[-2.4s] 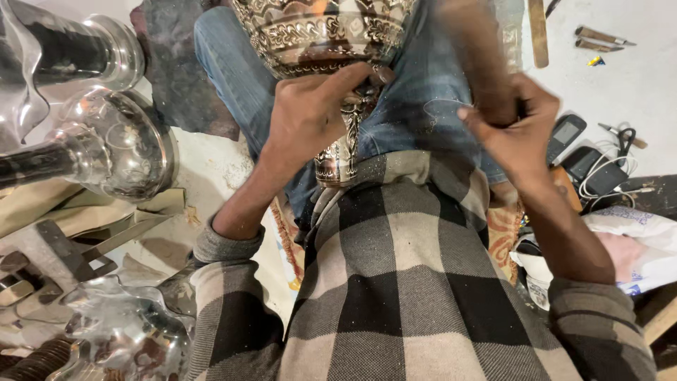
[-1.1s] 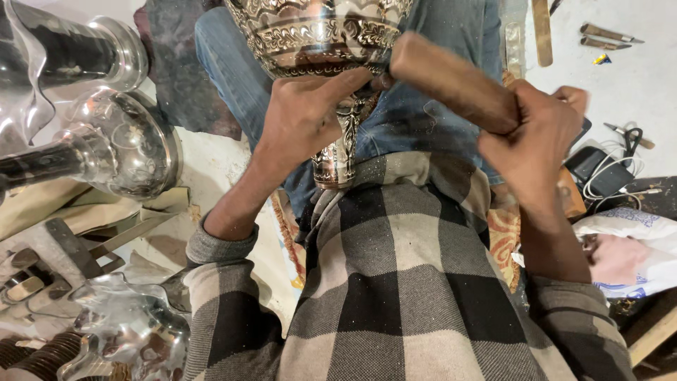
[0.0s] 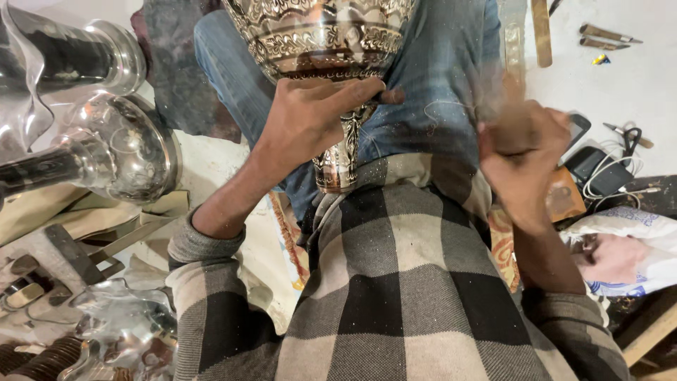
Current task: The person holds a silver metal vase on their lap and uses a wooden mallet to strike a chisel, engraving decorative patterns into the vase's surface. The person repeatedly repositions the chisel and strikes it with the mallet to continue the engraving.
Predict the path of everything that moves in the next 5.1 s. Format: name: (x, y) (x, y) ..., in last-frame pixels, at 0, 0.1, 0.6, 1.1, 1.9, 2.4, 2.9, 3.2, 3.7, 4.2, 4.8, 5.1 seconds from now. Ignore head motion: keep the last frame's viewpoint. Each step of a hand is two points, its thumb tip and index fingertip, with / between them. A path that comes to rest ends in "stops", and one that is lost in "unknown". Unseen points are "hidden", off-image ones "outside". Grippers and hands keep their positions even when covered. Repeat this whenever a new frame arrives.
wooden mallet stick: (510, 119) (501, 111) (580, 109) (458, 88) (476, 86) (463, 106) (488, 121) (511, 112) (462, 94) (462, 63) (519, 71) (476, 84)
small metal chisel: (383, 96) (381, 95) (355, 86) (358, 86) (372, 90) (372, 95) (380, 101) (381, 100) (355, 75) (350, 85) (360, 88) (359, 88)
engraved silver vase: (326, 50) (324, 50) (322, 52) (322, 50) (321, 42) (320, 40) (317, 35) (318, 34) (315, 33) (311, 31) (314, 15) (310, 12)
left hand: (337, 104)/(378, 77) (336, 104)/(376, 78) (319, 105)/(349, 68) (324, 113)/(352, 73) (332, 111)/(364, 70) (332, 113)/(364, 75) (331, 104)/(367, 79) (332, 105)/(369, 82) (320, 99)/(343, 58) (309, 108)/(340, 70) (316, 104)/(351, 69) (319, 106)/(345, 68)
right hand: (482, 130)/(500, 125) (482, 140)/(498, 124) (485, 111)/(508, 106) (479, 129)/(501, 108) (476, 127)/(503, 118) (474, 132)/(499, 139) (469, 141)/(478, 138) (486, 139)/(500, 136) (494, 135)/(509, 125) (477, 103)/(488, 83) (477, 124)/(492, 111) (479, 123)/(500, 108)

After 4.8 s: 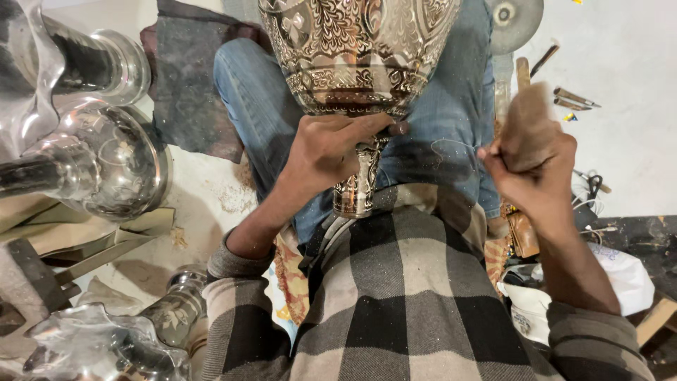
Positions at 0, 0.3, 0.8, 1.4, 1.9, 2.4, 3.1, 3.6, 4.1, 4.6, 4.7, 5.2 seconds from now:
wooden mallet stick: (527, 129) (488, 135) (482, 144) (544, 156) (477, 119) (452, 118) (463, 127) (508, 143) (513, 152) (463, 147) (587, 163) (485, 119)
small metal chisel: (390, 129) (392, 130) (398, 133) (401, 132) (375, 124) (352, 132) (371, 126) (376, 128) (382, 133) (375, 129) (379, 129) (330, 100)
engraved silver vase: (358, 64) (357, 62) (355, 57) (355, 54) (352, 56) (347, 58) (343, 58) (337, 54) (339, 51) (333, 48) stops
left hand: (346, 139)/(386, 112) (350, 142)/(385, 112) (355, 129)/(394, 113) (358, 130)/(401, 113) (340, 127)/(370, 103) (335, 135)/(357, 106) (338, 133)/(364, 105) (337, 137)/(368, 110) (341, 125)/(374, 116) (348, 127)/(368, 115) (339, 128)/(366, 111) (330, 120)/(322, 94)
right hand: (490, 169)/(502, 159) (490, 168)/(508, 157) (489, 173)/(503, 166) (505, 176)/(526, 163) (503, 153)/(514, 147) (496, 145)/(507, 124) (492, 159)/(502, 143) (482, 168)/(498, 154) (490, 181)/(506, 171) (478, 168)/(496, 155) (481, 165)/(496, 162) (412, 179)/(428, 171)

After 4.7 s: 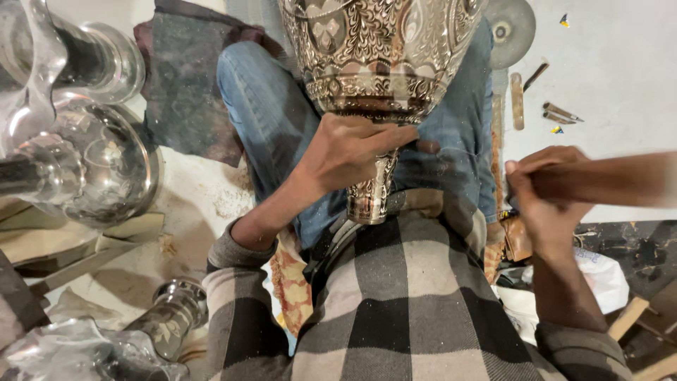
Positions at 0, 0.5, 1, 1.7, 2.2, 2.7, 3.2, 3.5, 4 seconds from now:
wooden mallet stick: (603, 181) (496, 137) (431, 98) (406, 109) (417, 104) (421, 117) (435, 126) (490, 123) (441, 101)
small metal chisel: (419, 145) (368, 115) (376, 129) (370, 141) (382, 137) (380, 142) (385, 145) (403, 147) (371, 125)
left hand: (376, 142)/(411, 129) (365, 134)/(361, 109) (356, 132)/(369, 115) (358, 142)/(374, 120) (356, 146)/(382, 122) (354, 146)/(381, 128) (366, 143)/(380, 128) (369, 136)/(399, 131) (354, 133)/(365, 112)
right hand: (504, 179)/(519, 178) (427, 190)/(440, 182) (459, 175)/(487, 167) (481, 174)/(491, 133) (478, 171)/(493, 139) (488, 190)/(493, 147) (485, 188)/(499, 159) (474, 180)/(494, 162) (461, 180)/(477, 168)

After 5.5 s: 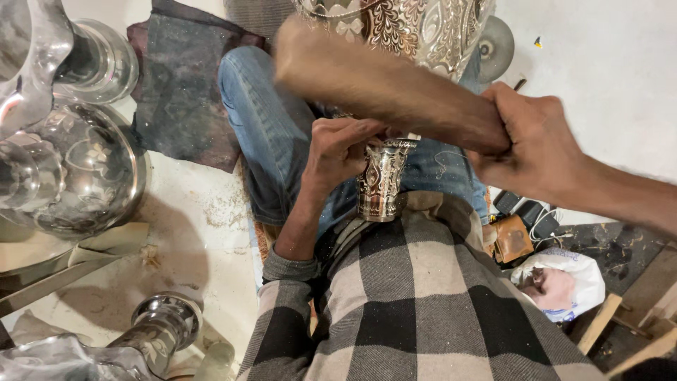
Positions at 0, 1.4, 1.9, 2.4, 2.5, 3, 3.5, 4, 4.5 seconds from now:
wooden mallet stick: (402, 93) (382, 90) (371, 101) (376, 113) (366, 114) (371, 127) (388, 119) (377, 106) (358, 115)
small metal chisel: (381, 137) (369, 133) hidden hidden hidden hidden hidden (352, 134) hidden
engraved silver vase: (389, 64) (392, 44) (390, 44) (390, 46) (389, 47) stops
left hand: (364, 140)/(381, 125) (356, 126)/(360, 122) (358, 126)/(369, 122) (355, 127)/(371, 123) (350, 129)/(368, 122) (361, 139)/(356, 146) (354, 128)/(363, 122) (349, 120)/(355, 118) (344, 125)/(354, 120)
right hand: (473, 151)/(481, 118) (455, 155)/(455, 117) (472, 141)/(479, 107) (480, 133)/(481, 111) (470, 139)/(475, 117) (467, 153)/(468, 121) (485, 135)/(487, 111) (467, 159)/(462, 124) (468, 158)/(432, 110)

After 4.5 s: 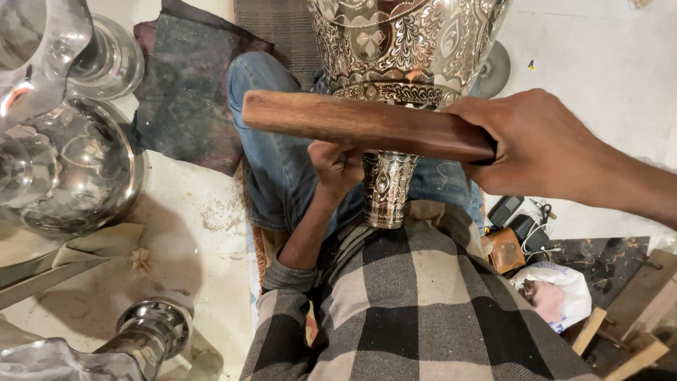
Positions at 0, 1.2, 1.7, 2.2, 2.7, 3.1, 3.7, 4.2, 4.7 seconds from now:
wooden mallet stick: (379, 126) (373, 125) (365, 134) (383, 134) (383, 122) (340, 93) (342, 123) (363, 124) (362, 138)
engraved silver vase: (404, 66) (399, 69) (397, 71) (397, 68) (393, 69) (394, 65) (391, 69) stops
left hand: (360, 135)/(371, 131) (358, 138)/(370, 138) (353, 140)/(361, 137) (359, 146)/(365, 145) (359, 137)/(369, 135) (345, 139)/(348, 122) (343, 141)/(356, 132) (343, 136)/(353, 136) (345, 137)/(348, 137)
right hand: (483, 171)/(451, 125) (485, 155)/(484, 136) (467, 155)/(468, 131) (488, 158)/(488, 135) (491, 166)/(494, 129) (440, 157)/(428, 111) (446, 156)/(445, 119) (473, 147)/(474, 121) (464, 155)/(468, 133)

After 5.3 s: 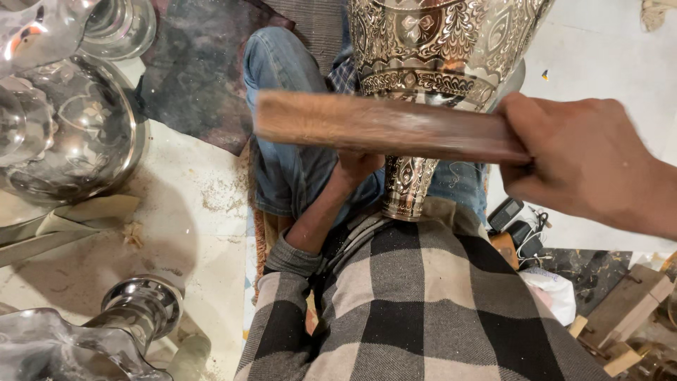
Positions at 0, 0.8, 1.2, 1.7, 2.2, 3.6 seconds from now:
wooden mallet stick: (402, 128) (359, 66) (357, 94) (390, 118) (366, 118) (363, 104)
small metal chisel: hidden (376, 126) (373, 130) (369, 141) hidden (371, 140)
left hand: (387, 127)/(387, 122) (374, 126)/(377, 112) (371, 127)/(376, 118) (368, 126)/(381, 121) (360, 129)/(373, 120) (373, 118)/(380, 117)
right hand: (512, 167)/(521, 134) (473, 143)/(467, 107) (477, 139)/(482, 105) (488, 145)/(498, 116) (476, 144)/(479, 123) (469, 150)/(474, 117)

